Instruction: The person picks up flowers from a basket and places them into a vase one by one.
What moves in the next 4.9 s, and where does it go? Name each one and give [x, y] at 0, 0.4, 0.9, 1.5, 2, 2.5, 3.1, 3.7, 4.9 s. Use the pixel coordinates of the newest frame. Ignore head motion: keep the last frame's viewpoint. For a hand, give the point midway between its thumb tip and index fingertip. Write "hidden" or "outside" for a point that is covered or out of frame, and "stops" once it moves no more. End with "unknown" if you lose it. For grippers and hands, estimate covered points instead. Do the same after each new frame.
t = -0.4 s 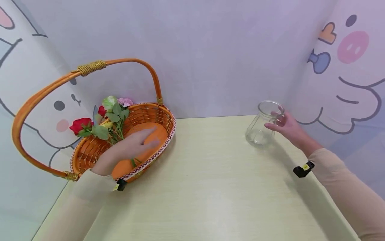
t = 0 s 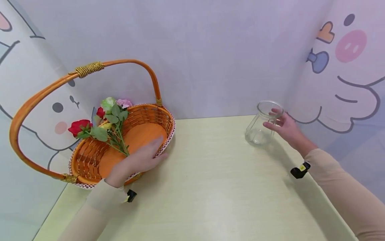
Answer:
clear glass vase: [262, 125] [257, 128] [250, 132] [238, 139] [231, 145] [226, 151] stops
left hand: [165, 147] [167, 150] [165, 149] [165, 150] [165, 150] [165, 150] [159, 140] [116, 131] [120, 133]
right hand: [271, 116] [265, 120] [257, 125] [244, 133] [236, 139] [230, 145] stops

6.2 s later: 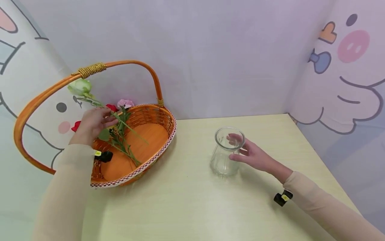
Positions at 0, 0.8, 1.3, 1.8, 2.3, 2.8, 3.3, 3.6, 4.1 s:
pale green rose: [102, 105] [133, 108] [147, 108] [159, 104] [167, 100] [178, 102] [188, 103] [192, 103] [205, 103]
left hand: [108, 109] [134, 112] [149, 112] [161, 104] [171, 100] [184, 104] [195, 106] [200, 107] [213, 109]

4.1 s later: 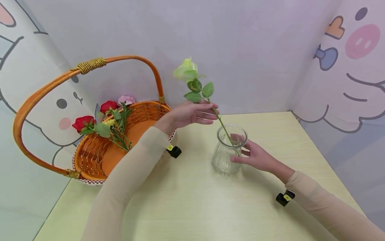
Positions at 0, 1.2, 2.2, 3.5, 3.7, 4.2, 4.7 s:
pale green rose: [208, 100] [234, 109] [235, 112] stops
left hand: [216, 107] [240, 118] [239, 122] [151, 112] [131, 122] [105, 136] [105, 130]

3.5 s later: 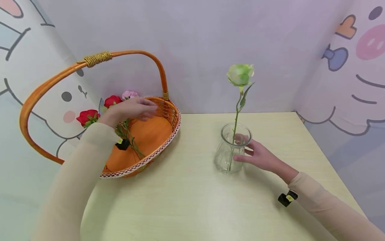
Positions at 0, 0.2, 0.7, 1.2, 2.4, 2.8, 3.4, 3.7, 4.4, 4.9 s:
red rose: [90, 120] [90, 120] [90, 120] [108, 126] [110, 121] [116, 117] [125, 115] [129, 115] [143, 107] [158, 106]
left hand: [156, 109] [135, 118] [109, 131] [109, 125] [113, 122] [114, 122] [115, 113] [116, 111] [131, 102] [147, 103]

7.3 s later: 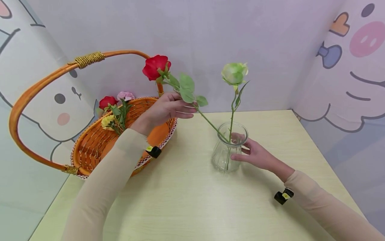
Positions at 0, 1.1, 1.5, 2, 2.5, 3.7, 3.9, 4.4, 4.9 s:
red rose: [190, 101] [210, 102] [218, 104] [223, 106] [227, 108] stops
left hand: [192, 99] [214, 105] [222, 107] [228, 110] [230, 111] [179, 101] [150, 99] [113, 110] [110, 119]

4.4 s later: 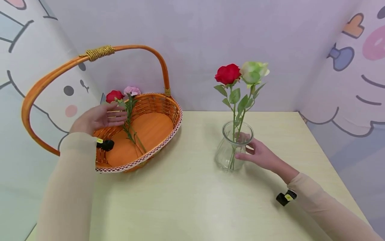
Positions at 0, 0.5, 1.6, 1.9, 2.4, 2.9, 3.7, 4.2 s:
pink carnation: [130, 105] [130, 105] [130, 105] [130, 105] [137, 101] [135, 102] [145, 102] [153, 97]
left hand: [119, 104] [117, 114] [125, 116] [126, 116] [127, 117] [126, 116] [127, 105] [132, 99]

